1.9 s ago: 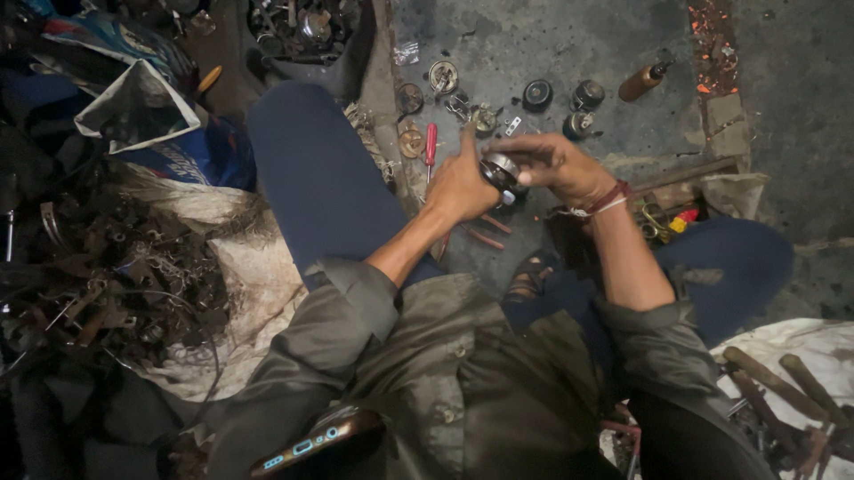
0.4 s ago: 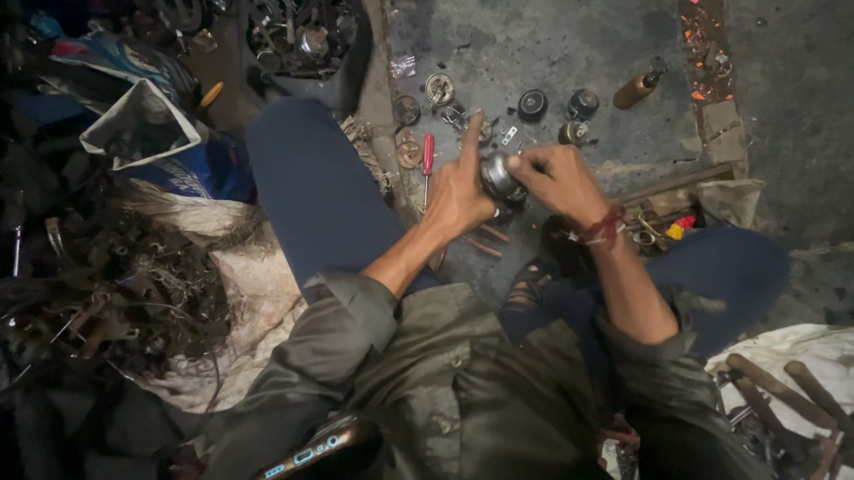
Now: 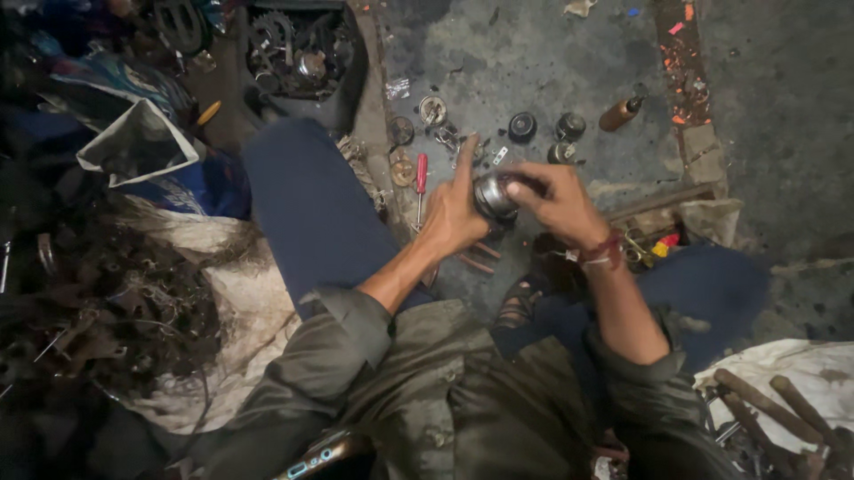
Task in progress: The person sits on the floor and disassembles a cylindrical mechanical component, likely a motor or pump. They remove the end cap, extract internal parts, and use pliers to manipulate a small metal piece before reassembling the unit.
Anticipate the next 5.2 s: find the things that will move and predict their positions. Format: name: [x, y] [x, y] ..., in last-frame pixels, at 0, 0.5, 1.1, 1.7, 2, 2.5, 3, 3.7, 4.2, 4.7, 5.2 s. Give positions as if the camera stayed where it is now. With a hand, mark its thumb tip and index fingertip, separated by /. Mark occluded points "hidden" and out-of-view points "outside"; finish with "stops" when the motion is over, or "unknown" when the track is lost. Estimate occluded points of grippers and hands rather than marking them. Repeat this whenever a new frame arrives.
silver bell dome with orange emblem: [495, 195] [488, 190] [491, 193] [490, 192] [483, 184] [490, 190] [486, 185] [477, 178] [480, 180] [472, 175] [471, 178]
left hand: [494, 216]/[467, 132] [508, 213]/[469, 123] [507, 216]/[474, 127] [504, 208]/[472, 120] [508, 216]/[462, 117] [499, 210]/[467, 119] [505, 205]/[464, 116] [502, 201]/[450, 116] [494, 215]/[467, 135] [482, 211]/[466, 132] [478, 208]/[472, 145]
right hand: [506, 187]/[500, 171] [498, 216]/[502, 187] [490, 217]/[498, 178] [483, 217]/[498, 181] [490, 217]/[501, 181] [504, 218]/[530, 170] [511, 208]/[530, 170] [517, 197]/[522, 182] [516, 191]/[522, 179] [514, 190]/[517, 176] [537, 171]/[530, 163]

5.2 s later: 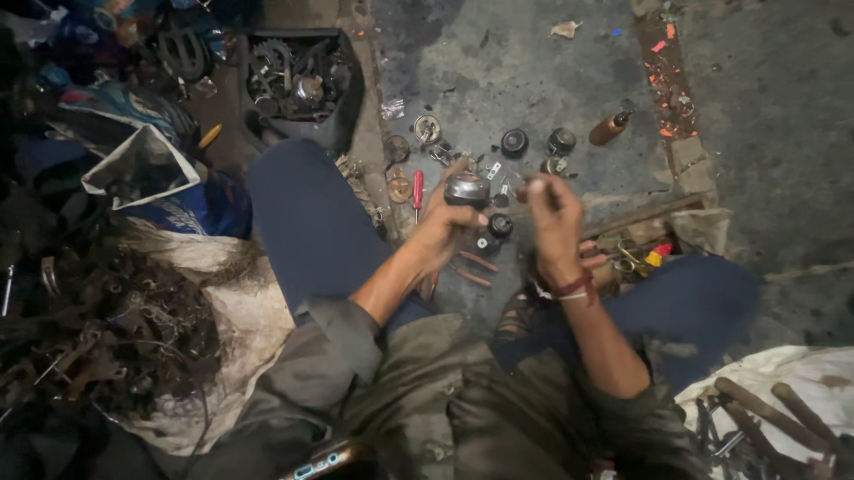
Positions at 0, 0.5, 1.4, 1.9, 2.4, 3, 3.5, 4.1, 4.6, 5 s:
silver bell dome with orange emblem: [467, 191] [475, 199] [486, 211] [472, 194] [473, 197] [481, 207] [470, 197] [474, 200] [483, 207] [486, 216]
left hand: [474, 220]/[468, 158] [486, 222]/[452, 148] [489, 233]/[451, 149] [485, 230]/[471, 159] [489, 222]/[463, 149] [490, 224]/[462, 147] [482, 232]/[470, 156] [483, 211]/[461, 148] [477, 221]/[462, 144] [485, 232]/[470, 153]
right hand: [531, 183]/[525, 176] [511, 209]/[514, 175] [522, 193]/[512, 213] [506, 201]/[508, 207] [502, 204]/[504, 189] [496, 232]/[515, 163] [499, 214]/[509, 180] [492, 217]/[506, 173] [510, 200]/[515, 174] [495, 239]/[497, 178]

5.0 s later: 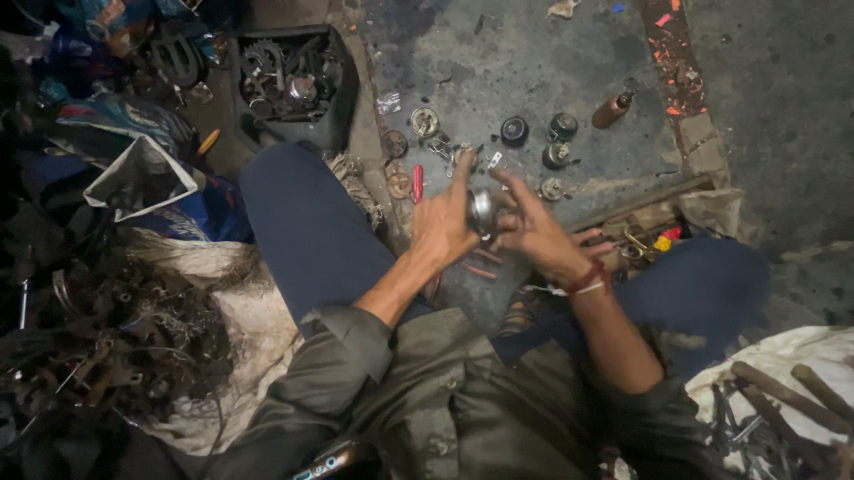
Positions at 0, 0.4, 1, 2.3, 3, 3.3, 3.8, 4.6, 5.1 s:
silver bell dome with orange emblem: [483, 211] [494, 211] [525, 187] hidden hidden hidden hidden hidden [553, 189]
bell base with gear mechanism: [474, 216] [478, 212] [459, 181] [495, 203] [493, 198] [468, 192] [465, 188] stops
left hand: [484, 226]/[463, 148] [488, 226]/[470, 150] [488, 200]/[473, 158] [490, 197]/[503, 189] [494, 203]/[488, 174] [495, 216]/[473, 155] [484, 218]/[458, 144] [489, 207]/[459, 145] [491, 216]/[474, 147]
right hand: [492, 233]/[492, 172] [490, 240]/[490, 173] [521, 190]/[523, 170] [516, 180]/[515, 173] [520, 179]/[518, 169] [505, 192]/[506, 181] [502, 189]/[498, 188] [502, 184]/[505, 201] [496, 199]/[495, 187]

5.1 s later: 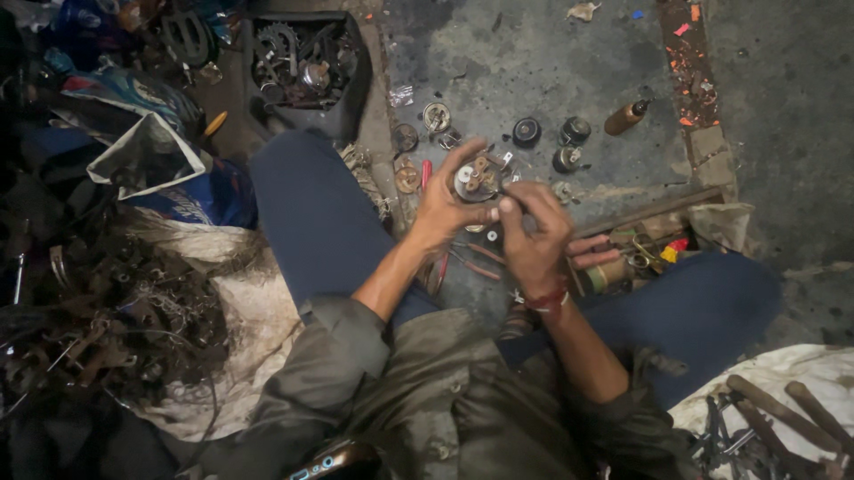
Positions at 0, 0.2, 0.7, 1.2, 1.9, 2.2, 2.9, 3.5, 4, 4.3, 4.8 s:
left hand: [500, 216]/[486, 143] [498, 217]/[491, 148] [498, 231]/[498, 156] [505, 213]/[482, 142] [490, 211]/[480, 153] [495, 211]/[477, 141] [491, 212]/[475, 136] [493, 221]/[481, 144] [490, 218]/[478, 138] stops
right hand: [507, 199]/[507, 187] [495, 207]/[505, 193] [487, 214]/[519, 176] [493, 210]/[518, 164] [502, 200]/[512, 164] [502, 199]/[515, 161] [490, 212]/[512, 161] [494, 208]/[523, 154] [491, 212]/[522, 153] [494, 209]/[524, 151] [484, 211]/[514, 157]

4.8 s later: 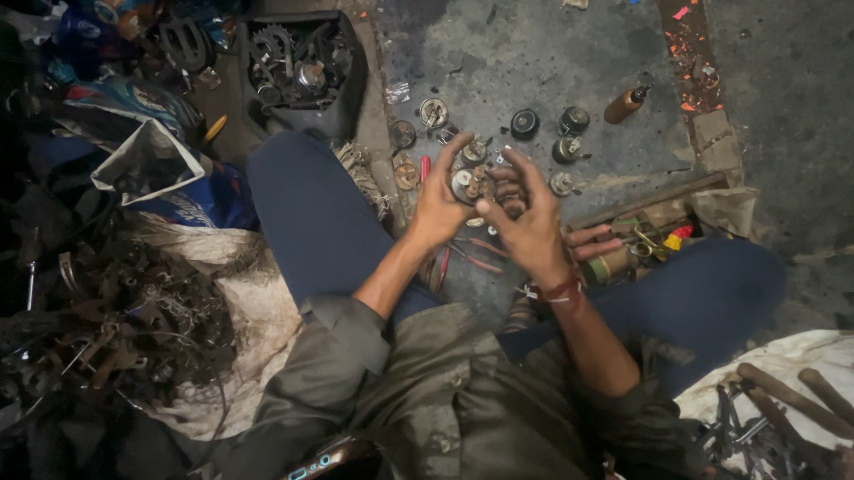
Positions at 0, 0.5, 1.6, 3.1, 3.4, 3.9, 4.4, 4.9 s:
left hand: [492, 205]/[470, 132] [489, 213]/[474, 130] [479, 204]/[465, 129] [477, 200]/[480, 137] [477, 199]/[480, 136] [471, 199]/[480, 136] [471, 206]/[480, 138] [472, 206]/[469, 134]
right hand: [477, 205]/[506, 150] [480, 212]/[510, 147] [501, 184]/[501, 165] [495, 194]/[498, 176] [493, 196]/[495, 176] [509, 181]/[503, 188] [505, 187]/[507, 194] [515, 189]/[519, 175]

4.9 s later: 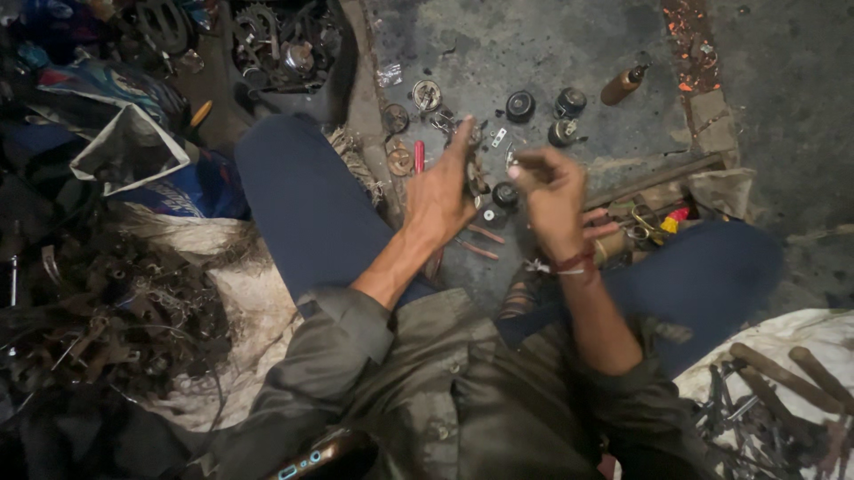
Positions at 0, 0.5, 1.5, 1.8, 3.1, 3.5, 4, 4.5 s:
bell base with gear mechanism: [475, 179] [463, 166] [459, 164] [475, 169] [480, 175] [480, 176] [482, 178] [479, 171]
black bell dome: [506, 195] [506, 195] [506, 164] [487, 162] [459, 173] [464, 177] [479, 177] [468, 168]
left hand: [468, 190]/[464, 115] [472, 172]/[439, 106] [470, 181]/[433, 111] [470, 189]/[448, 109] [481, 193]/[450, 107] [474, 196]/[453, 110] [472, 197]/[462, 112] [474, 192]/[462, 107]
right hand: [512, 173]/[515, 158] [518, 228]/[520, 225] [503, 140]/[513, 130] [506, 190]/[495, 134] [500, 196]/[480, 142] [499, 196]/[482, 146] [499, 161]/[508, 153] [497, 170]/[511, 141]

